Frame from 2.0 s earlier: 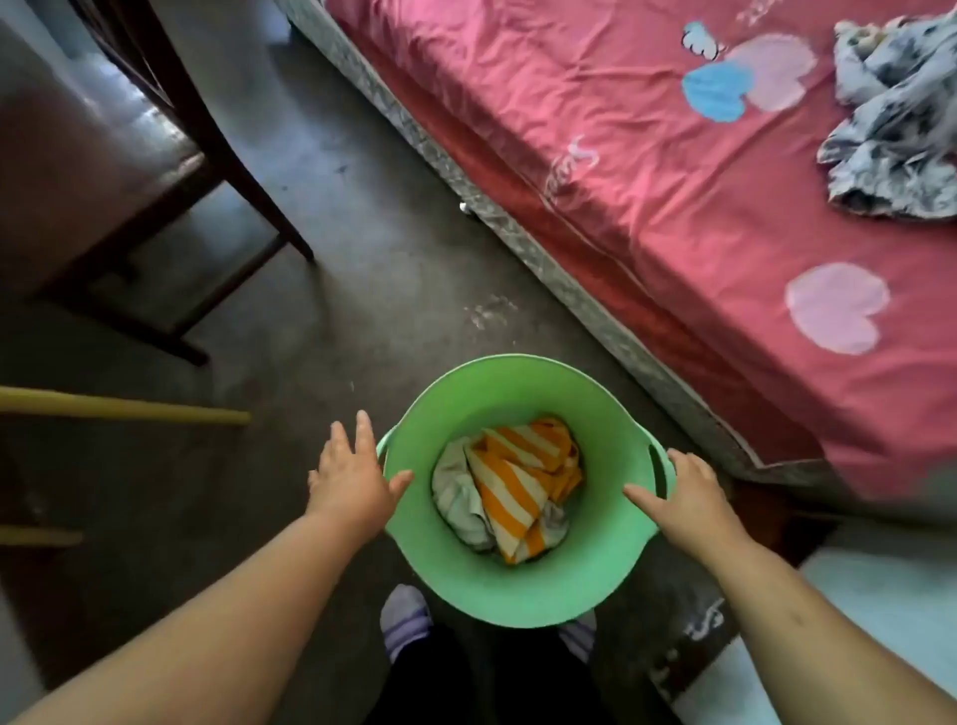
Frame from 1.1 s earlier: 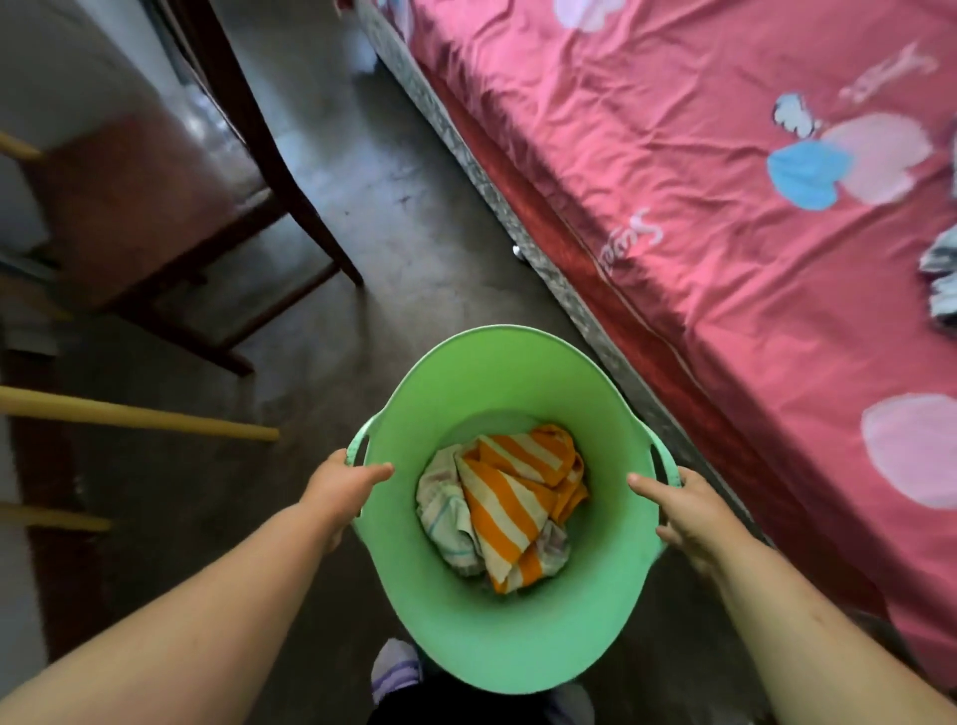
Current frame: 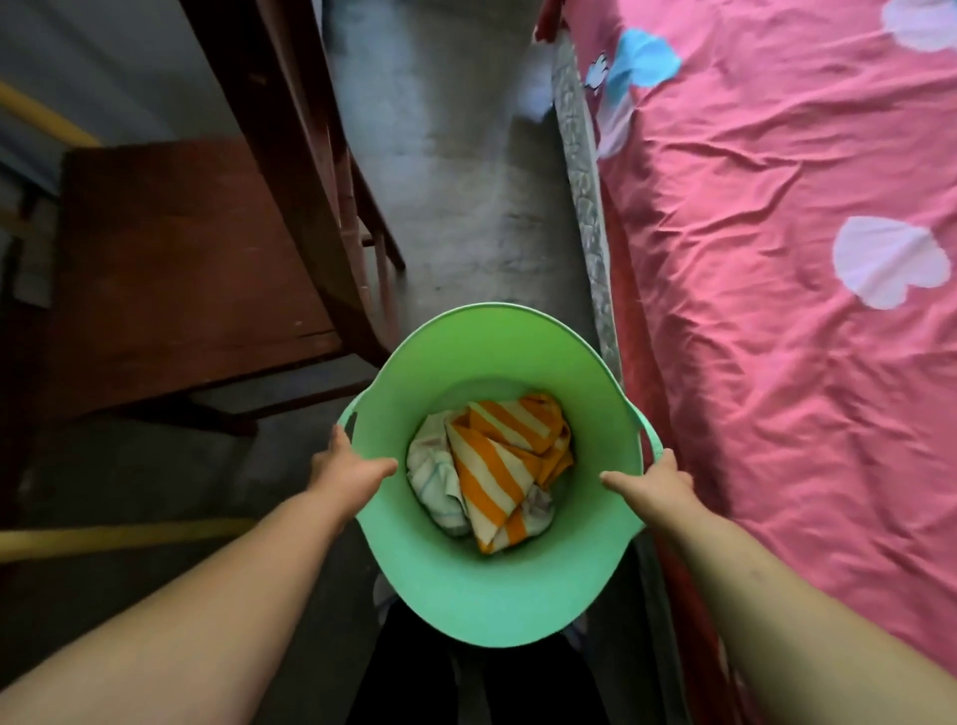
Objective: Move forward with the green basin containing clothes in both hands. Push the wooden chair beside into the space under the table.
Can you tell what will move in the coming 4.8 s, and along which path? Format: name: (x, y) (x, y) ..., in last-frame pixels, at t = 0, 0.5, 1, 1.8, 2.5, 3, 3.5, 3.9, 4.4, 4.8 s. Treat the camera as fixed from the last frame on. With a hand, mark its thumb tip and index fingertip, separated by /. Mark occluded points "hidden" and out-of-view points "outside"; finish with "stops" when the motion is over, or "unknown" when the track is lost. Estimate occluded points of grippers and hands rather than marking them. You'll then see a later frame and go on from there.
green plastic basin with clothes: (498, 474) (462, 439) stops
dark brown wooden chair: (262, 247) (262, 247) (262, 247) (306, 227) (151, 276) (127, 289) (95, 261) (37, 251) outside outside
left hand: (395, 460)/(335, 424) (355, 327)/(345, 346) outside outside outside outside outside outside outside outside
right hand: (599, 475)/(663, 459) (549, 393)/(582, 390) outside outside outside outside outside outside outside (220, 205)/(199, 153)

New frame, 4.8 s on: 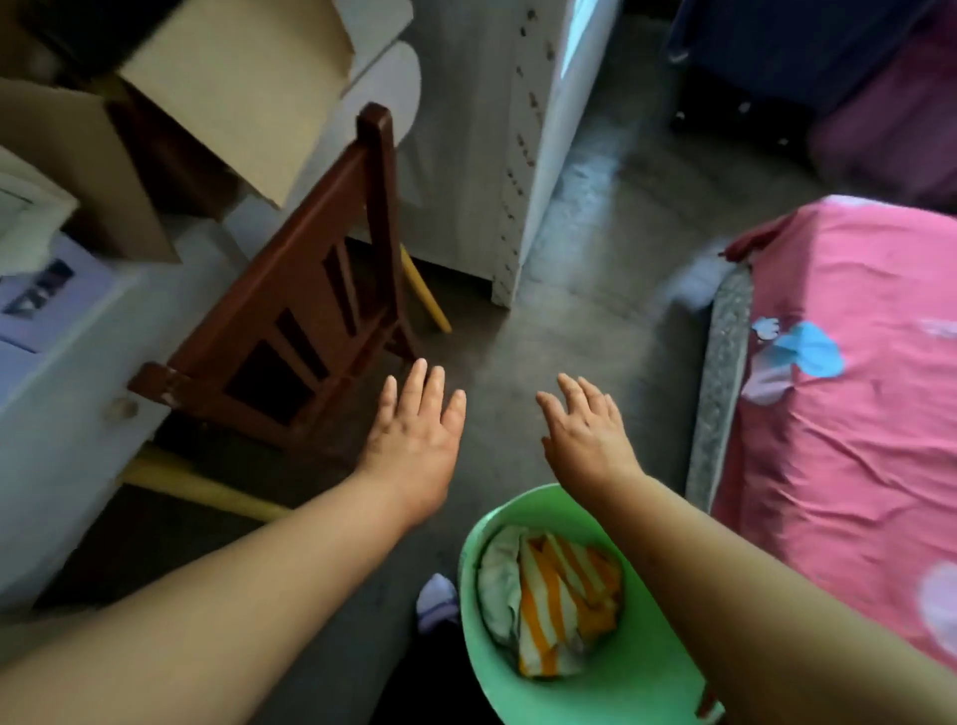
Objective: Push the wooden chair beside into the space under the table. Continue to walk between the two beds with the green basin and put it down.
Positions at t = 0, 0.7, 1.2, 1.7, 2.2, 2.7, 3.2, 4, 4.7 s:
green plastic basin with clothes: (576, 613) (576, 613) (585, 615) (601, 573) (676, 397) (717, 243) (766, 119) (916, 13) outside
left hand: (440, 443)/(457, 377) (504, 591)/(492, 535) (495, 580)/(469, 523) (527, 504)/(495, 484) (609, 313)/(577, 309) (655, 160)/(627, 167) (719, 32)/(698, 43) outside outside
right hand: (549, 433)/(541, 388) (682, 685)/(703, 652) (686, 703)/(710, 685) (716, 640)/(741, 629) (807, 439)/(826, 440) (850, 249)/(857, 258) (883, 120)/(885, 135) outside outside

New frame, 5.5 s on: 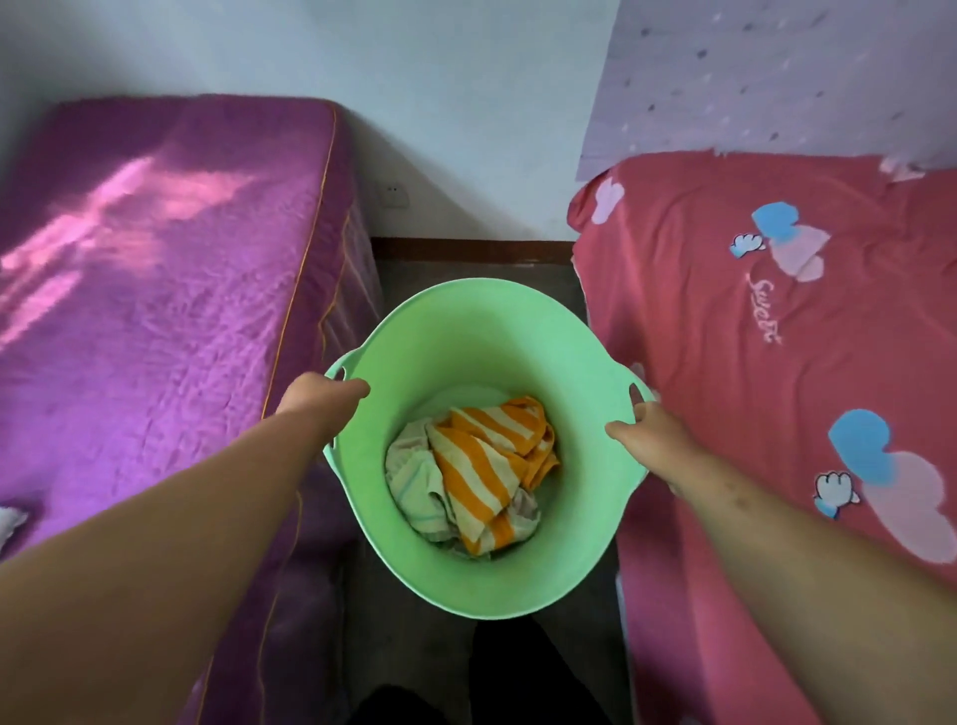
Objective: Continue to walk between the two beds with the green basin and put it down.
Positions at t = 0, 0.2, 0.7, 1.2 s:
green plastic basin with clothes: (486, 448) (498, 356) (495, 250) (494, 234)
left hand: (364, 385)/(344, 405) (393, 308)/(378, 322) (423, 221)/(409, 231) (433, 214)/(425, 223)
right hand: (608, 428)/(617, 423) (601, 333)/(616, 336) (567, 247)/(583, 257) (555, 237)/(568, 244)

